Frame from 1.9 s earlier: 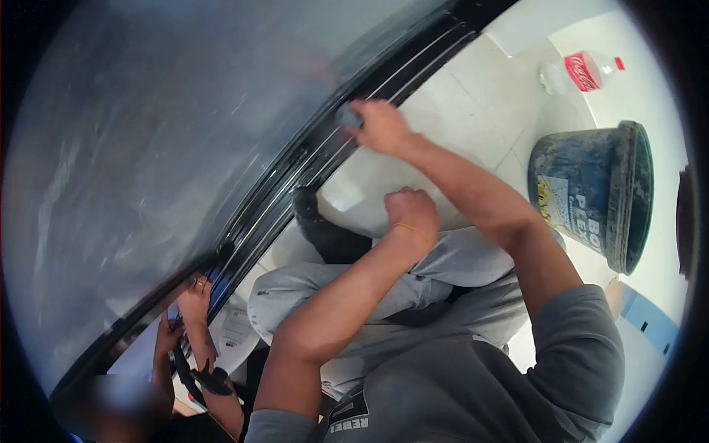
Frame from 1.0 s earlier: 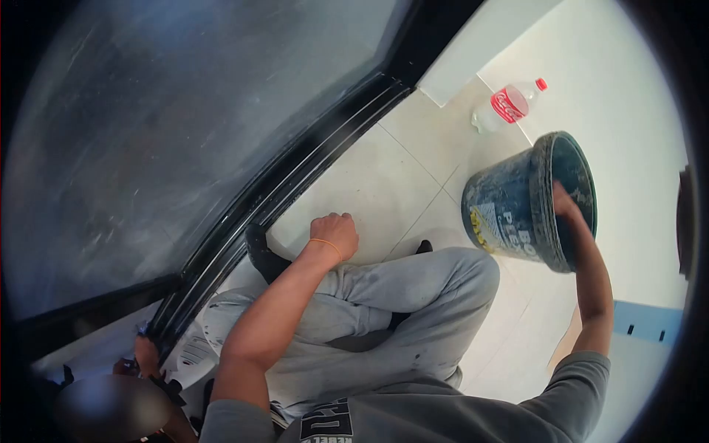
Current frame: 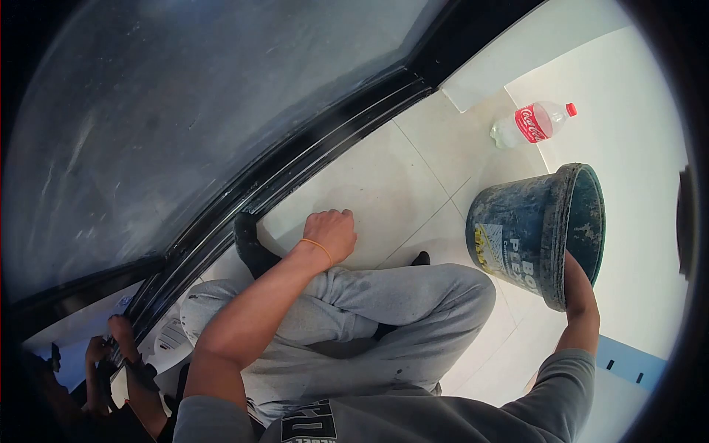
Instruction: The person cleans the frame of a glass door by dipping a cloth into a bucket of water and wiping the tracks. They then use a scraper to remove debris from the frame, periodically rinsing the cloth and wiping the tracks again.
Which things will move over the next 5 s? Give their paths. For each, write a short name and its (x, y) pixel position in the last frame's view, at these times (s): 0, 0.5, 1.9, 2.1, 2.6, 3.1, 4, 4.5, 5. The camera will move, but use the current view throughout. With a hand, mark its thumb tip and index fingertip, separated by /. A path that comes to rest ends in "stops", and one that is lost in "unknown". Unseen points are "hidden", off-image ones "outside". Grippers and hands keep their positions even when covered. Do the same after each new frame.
red, navy and grey cloth: hidden hidden (579, 228) (580, 217) (594, 210) (575, 209) (586, 201) hidden hidden
right hand: (557, 242)/(560, 235) (551, 236)/(554, 229) (587, 203)/(577, 207) (584, 206)/(582, 197) (590, 191)/(582, 213) (584, 197)/(579, 191) (610, 208)/(593, 201) unknown

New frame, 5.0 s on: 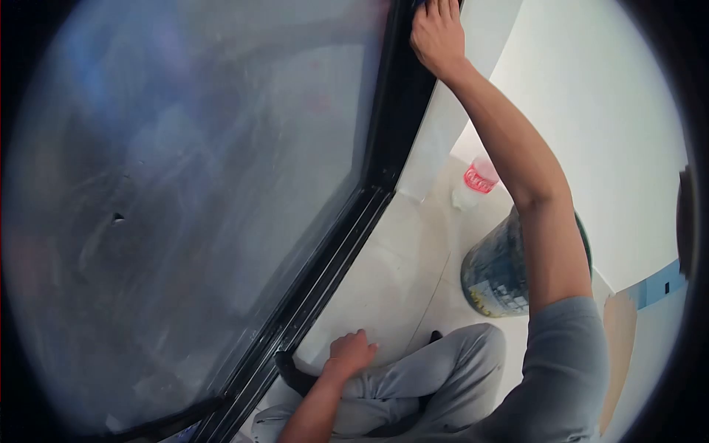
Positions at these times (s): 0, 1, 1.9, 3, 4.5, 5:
red, navy and grey cloth: (422, 6) hidden hidden (395, 133) (374, 198) (371, 196)
right hand: (422, 20)/(430, 4) outside (389, 22)/(412, 2) (377, 142)/(388, 126) (375, 193)/(380, 189) (371, 199)/(378, 184)

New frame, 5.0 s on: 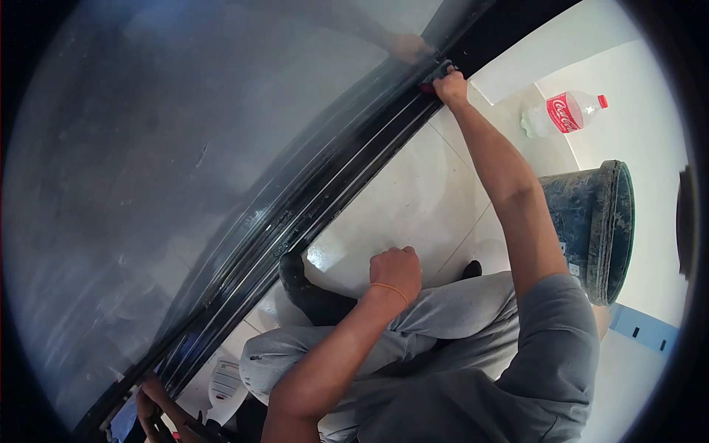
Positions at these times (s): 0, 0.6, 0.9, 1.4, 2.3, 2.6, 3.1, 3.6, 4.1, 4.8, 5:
red, navy and grey cloth: (438, 75) (395, 117) (430, 85) (419, 96) (328, 186) (360, 160) (436, 85) (393, 142) (429, 97) (418, 107) (456, 77)
left hand: (417, 271)/(404, 262) (419, 274)/(405, 266) (417, 270)/(401, 262) (419, 274)/(405, 263) (413, 284)/(402, 279) (408, 281)/(403, 276) (415, 276)/(403, 272) stops
right hand: (437, 78)/(449, 65) (386, 131)/(402, 117) (419, 91)/(437, 83) (424, 97)/(427, 89) (326, 212)/(329, 204) (374, 156)/(379, 154) (442, 83)/(450, 80) (400, 149)/(403, 140) (430, 96)/(439, 89) (429, 100)/(437, 87) (463, 72)/(467, 59)

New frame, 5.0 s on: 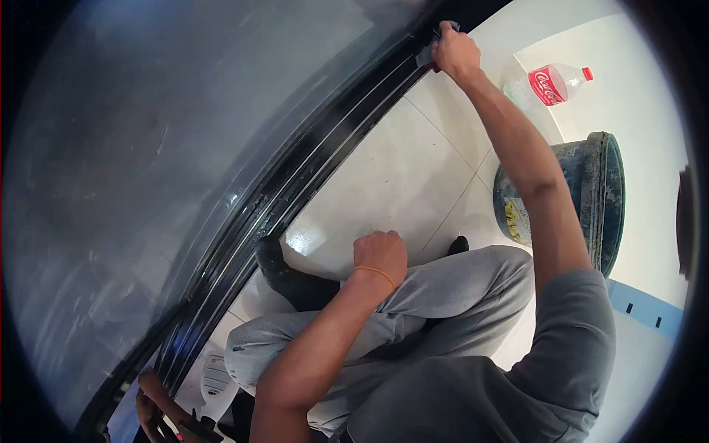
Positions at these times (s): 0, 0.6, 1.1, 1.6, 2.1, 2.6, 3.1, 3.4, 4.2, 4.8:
red, navy and grey cloth: (432, 50) (393, 81) (442, 33) (403, 74) (426, 50) (427, 55) (490, 144) (481, 174) (470, 413) (605, 224)
left hand: (399, 254)/(387, 248) (394, 253)/(389, 248) (400, 251)/(388, 245) (399, 250)/(387, 244) (389, 251)/(385, 243) (396, 251)/(385, 245) (403, 239)/(394, 238) (444, 261)/(392, 206) (504, 411)/(488, 375) (607, 227)/(600, 205)
right hand: (439, 44)/(443, 32) (385, 83)/(396, 77) (424, 54)/(433, 46) (396, 93)/(399, 78) (436, 51)/(427, 39) (431, 56)/(423, 45) (517, 157)/(509, 152) (516, 187)/(509, 167) (560, 335)/(555, 333) (579, 304)/(575, 301)

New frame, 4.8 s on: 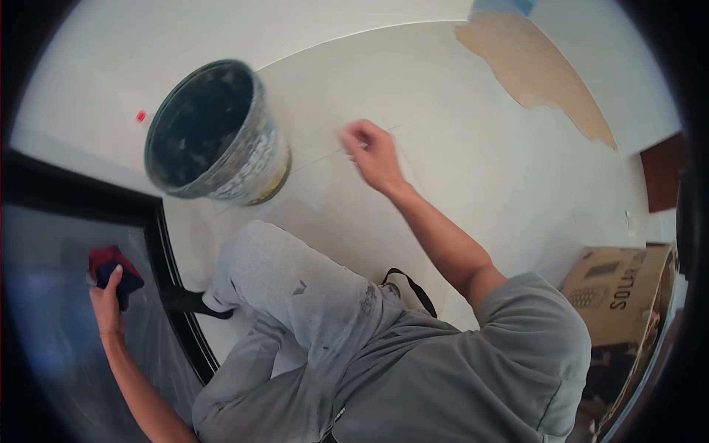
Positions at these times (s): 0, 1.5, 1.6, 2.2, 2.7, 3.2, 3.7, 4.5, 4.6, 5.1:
red, navy and grey cloth: (114, 275) (138, 220) (150, 216) (155, 204) (159, 202) (161, 204) (164, 220) (164, 226) stops
left hand: (118, 264)/(116, 265) (141, 220)/(139, 223) (147, 219)/(144, 219) (157, 205)/(151, 205) (162, 204)/(156, 203) (161, 207)/(158, 203) (163, 226)/(163, 219) (159, 208)/(154, 210) (161, 212)/(155, 214) (154, 215)/(154, 213)
right hand: (342, 134)/(345, 137) (266, 105)/(261, 92) (267, 103)/(263, 92) (291, 91)/(288, 79) (275, 114)/(269, 88) (272, 104)/(278, 76) (269, 122)/(265, 92) (250, 137)/(247, 103) (252, 136)/(251, 100) (254, 128)/(254, 96)

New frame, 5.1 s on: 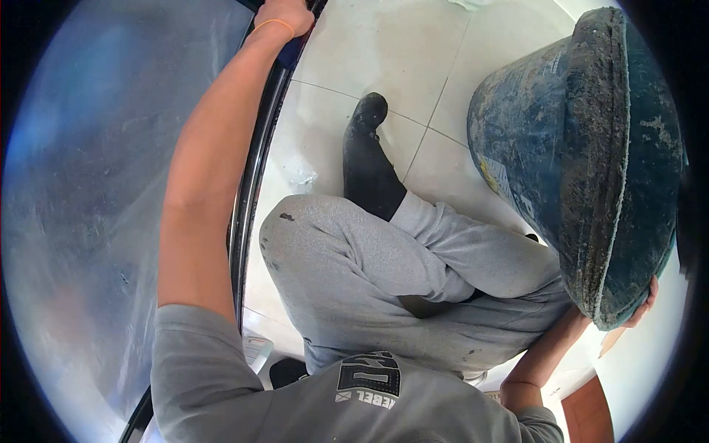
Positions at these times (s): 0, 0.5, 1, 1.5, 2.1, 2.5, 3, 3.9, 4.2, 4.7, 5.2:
red, navy and grey cloth: (294, 44) (298, 40) (302, 34) (302, 36) (306, 31) (303, 36) (301, 37) hidden hidden hidden hidden
left hand: (296, 10)/(297, 6) (308, 5)/(301, 0) outside outside outside outside (316, 0)/outside outside unknown
right hand: (626, 288)/(651, 305) (622, 276)/(651, 303) (619, 267)/(650, 301) (616, 266)/(650, 299) (619, 269)/(651, 302) (619, 270)/(650, 300) (616, 271)/(651, 302) (608, 271)/(650, 305) unknown

